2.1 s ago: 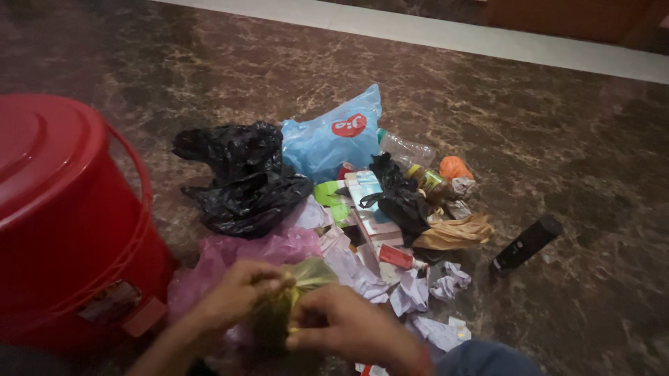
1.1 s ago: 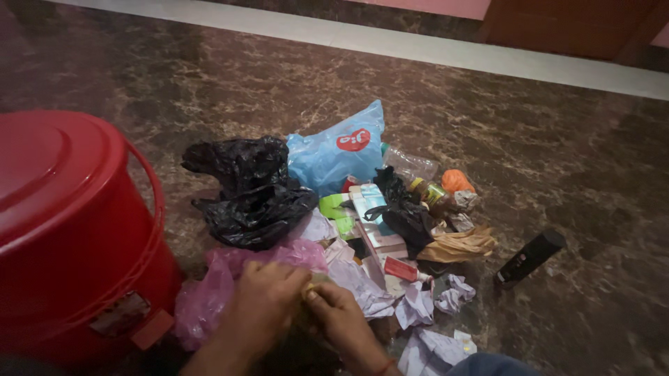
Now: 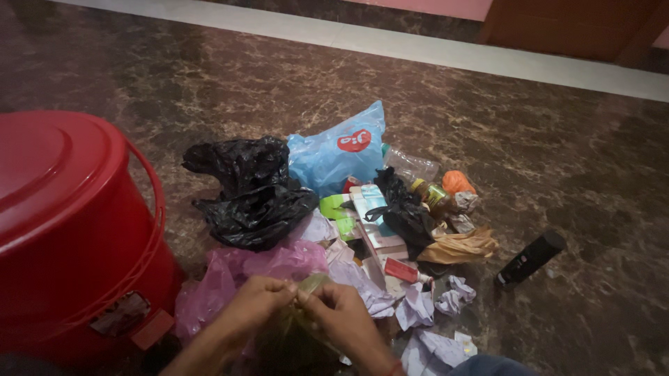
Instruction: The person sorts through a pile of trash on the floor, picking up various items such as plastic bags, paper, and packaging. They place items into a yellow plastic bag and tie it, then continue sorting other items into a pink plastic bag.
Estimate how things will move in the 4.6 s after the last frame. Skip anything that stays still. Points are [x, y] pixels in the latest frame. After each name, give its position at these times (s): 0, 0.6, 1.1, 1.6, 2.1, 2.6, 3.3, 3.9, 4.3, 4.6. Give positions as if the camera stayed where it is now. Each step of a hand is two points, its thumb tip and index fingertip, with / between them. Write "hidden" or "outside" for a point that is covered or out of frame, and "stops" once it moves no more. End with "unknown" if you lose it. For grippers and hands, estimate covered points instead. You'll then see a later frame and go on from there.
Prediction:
yellow plastic bag: [298, 326] [300, 327] [303, 323] [296, 320] [294, 316] [350, 293] [585, 340] stops
pink plastic bag: [232, 278] [232, 278] [232, 278] [232, 278] [232, 278] [232, 278] [232, 278] [232, 278] [264, 290] [318, 295]
left hand: [294, 290]/[299, 305] [299, 300]/[300, 310] [277, 315]/[277, 309] [276, 284]/[275, 276] [275, 289]/[275, 277] [269, 286]/[268, 265] [258, 296]/[257, 282] [272, 308]/[274, 284] [266, 289]/[254, 284] [320, 320]/[329, 306]
right hand: [301, 297]/[303, 313] [316, 299]/[315, 307] [354, 284]/[356, 292] [331, 283]/[335, 274] [303, 316]/[305, 307] [376, 262]/[377, 257] [605, 319]/[621, 322] [373, 287]/[375, 268] [348, 312]/[356, 284] [334, 293]/[352, 261]

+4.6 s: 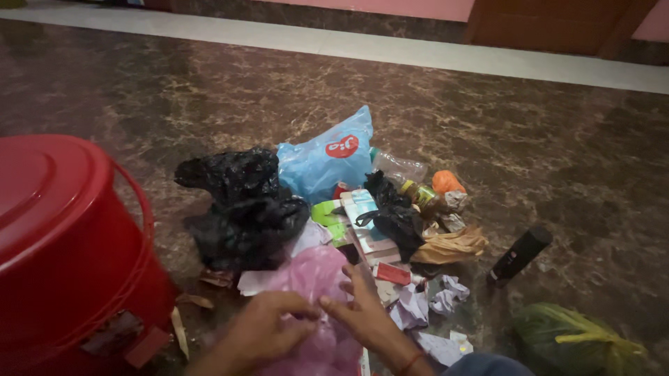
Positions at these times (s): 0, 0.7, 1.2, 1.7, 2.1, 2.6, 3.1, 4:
pink plastic bag: [305, 303] [317, 312] [312, 298] [297, 292] [312, 290] [347, 288] [331, 297] [312, 286]
left hand: [310, 328]/[319, 313] [278, 334]/[269, 304] [251, 293]/[251, 294] [227, 260]/[223, 249] [279, 294]/[286, 266] [302, 288]/[307, 293] [280, 273]/[279, 274] [238, 251]/[239, 245]
right hand: [325, 299]/[343, 266] [353, 278]/[348, 261] [396, 253]/[391, 241] [394, 259]/[391, 246] [324, 309]/[321, 290] [351, 291]/[352, 268] [341, 263]/[325, 243] [411, 247]/[393, 242]

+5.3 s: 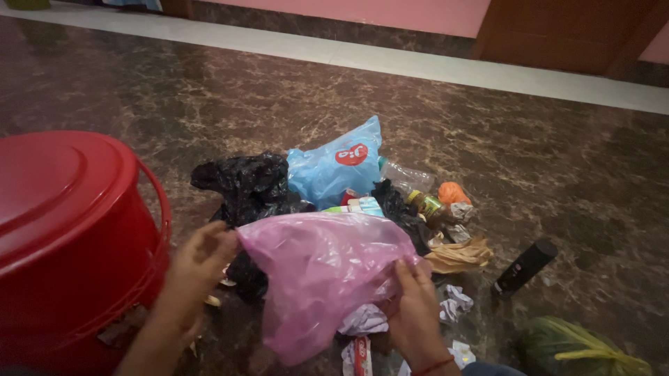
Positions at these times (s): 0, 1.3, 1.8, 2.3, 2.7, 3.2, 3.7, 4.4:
pink plastic bag: [319, 274] [303, 258] [301, 262] [316, 261] [283, 234] [292, 276] [259, 283] [271, 278]
left hand: [235, 232]/[223, 229] [207, 254]/[214, 241] [204, 232]/[204, 236] [191, 225]/[192, 227] [144, 223]/[133, 208] [213, 266]/[220, 243] [311, 300]/[302, 270] [223, 258]/[221, 253]
right hand: [402, 264]/[397, 256] [394, 263]/[389, 256] [421, 257]/[408, 260] [450, 253]/[432, 241] [431, 247]/[408, 234] [352, 321]/[336, 292] outside/[290, 293] [363, 285]/[357, 277]

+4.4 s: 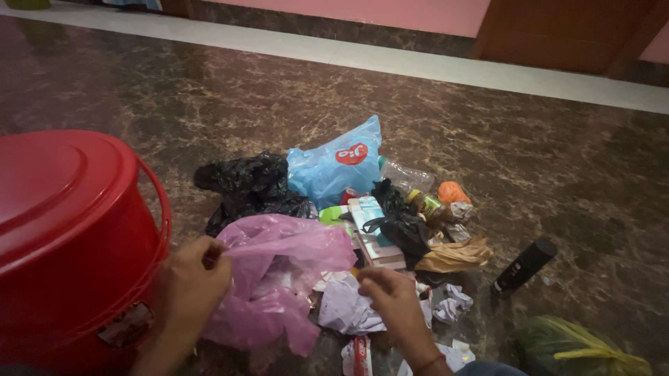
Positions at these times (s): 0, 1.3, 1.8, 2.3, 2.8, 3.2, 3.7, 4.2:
pink plastic bag: [272, 277] [282, 287] [285, 286] [283, 286] [283, 291] [282, 293] [277, 292] [274, 291]
left hand: [224, 257]/[222, 252] [265, 274]/[261, 263] [269, 272]/[268, 263] [269, 267]/[265, 261] [262, 269]/[258, 263] [264, 269]/[263, 259] [260, 264]/[257, 260] [260, 270]/[258, 264]
right hand: [363, 283]/[358, 276] [294, 338]/[288, 305] [306, 317]/[300, 300] [300, 310]/[299, 306] [318, 301]/[309, 286] [337, 286]/[336, 278] [327, 300]/[325, 277] [334, 317]/[324, 260]

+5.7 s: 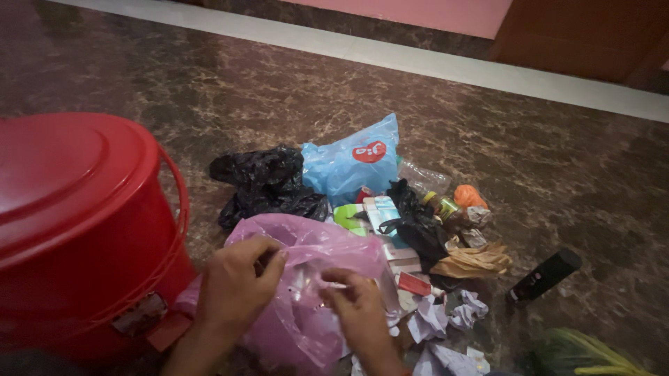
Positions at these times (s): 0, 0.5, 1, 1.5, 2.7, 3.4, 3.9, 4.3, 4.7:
pink plastic bag: [301, 284] [291, 286] [292, 284] [293, 276] [294, 276] [288, 282] [282, 289] stops
crumpled white and pinkish paper: [360, 303] [360, 303] [350, 318] [388, 292] [356, 332] [299, 293] stops
flattened red and white toothpaste box: [372, 368] [372, 368] [372, 368] [372, 368] [372, 368] [372, 368] [372, 368] [361, 354] [350, 340]
left hand: [281, 255]/[278, 250] [272, 257]/[266, 254] [270, 257]/[265, 253] [264, 255]/[261, 252] [277, 254]/[274, 248] [275, 244]/[275, 241] [281, 253]/[275, 249] [284, 255]/[279, 251] [283, 258]/[279, 256]
right hand: [329, 288]/[324, 275] [346, 350]/[358, 298] [364, 330]/[368, 321] [402, 289]/[411, 275] [384, 327]/[371, 308] [294, 332]/[280, 311] [361, 349]/[367, 332] [355, 369]/[353, 366] [347, 359]/[356, 358]

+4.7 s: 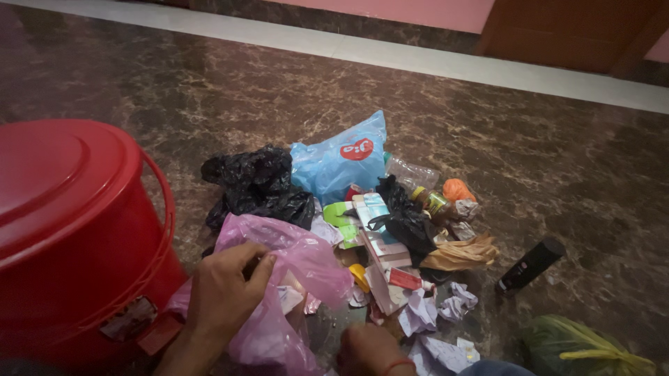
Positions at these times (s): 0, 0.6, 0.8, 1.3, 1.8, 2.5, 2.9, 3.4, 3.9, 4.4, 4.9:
flattened red and white toothpaste box: [340, 340] [321, 315] [308, 293] hidden hidden hidden hidden hidden hidden hidden hidden
red, white and yellow cardboard packaging: [384, 284] [384, 284] [384, 284] [384, 284] [382, 266] [391, 249] [388, 240] [372, 286] [353, 313] [344, 298] [321, 297]
left hand: [271, 258]/[266, 257] [276, 261]/[271, 258] [279, 264]/[275, 259] [278, 263]/[273, 260] [281, 264]/[276, 261] [283, 263]/[276, 262] [280, 262]/[273, 260] [283, 263]/[276, 264] [280, 267]/[278, 260] [282, 268]/[268, 274] [290, 268]/[282, 265]
right hand: [340, 357]/[349, 355] [339, 307]/[339, 313] [319, 297]/[319, 288] [380, 278]/[377, 269] [363, 310]/[359, 295] [397, 259]/[390, 253] [421, 247]/[419, 227] [395, 266]/[378, 248] [381, 278]/[364, 272] [376, 270]/[368, 259] [337, 297]/[333, 285]

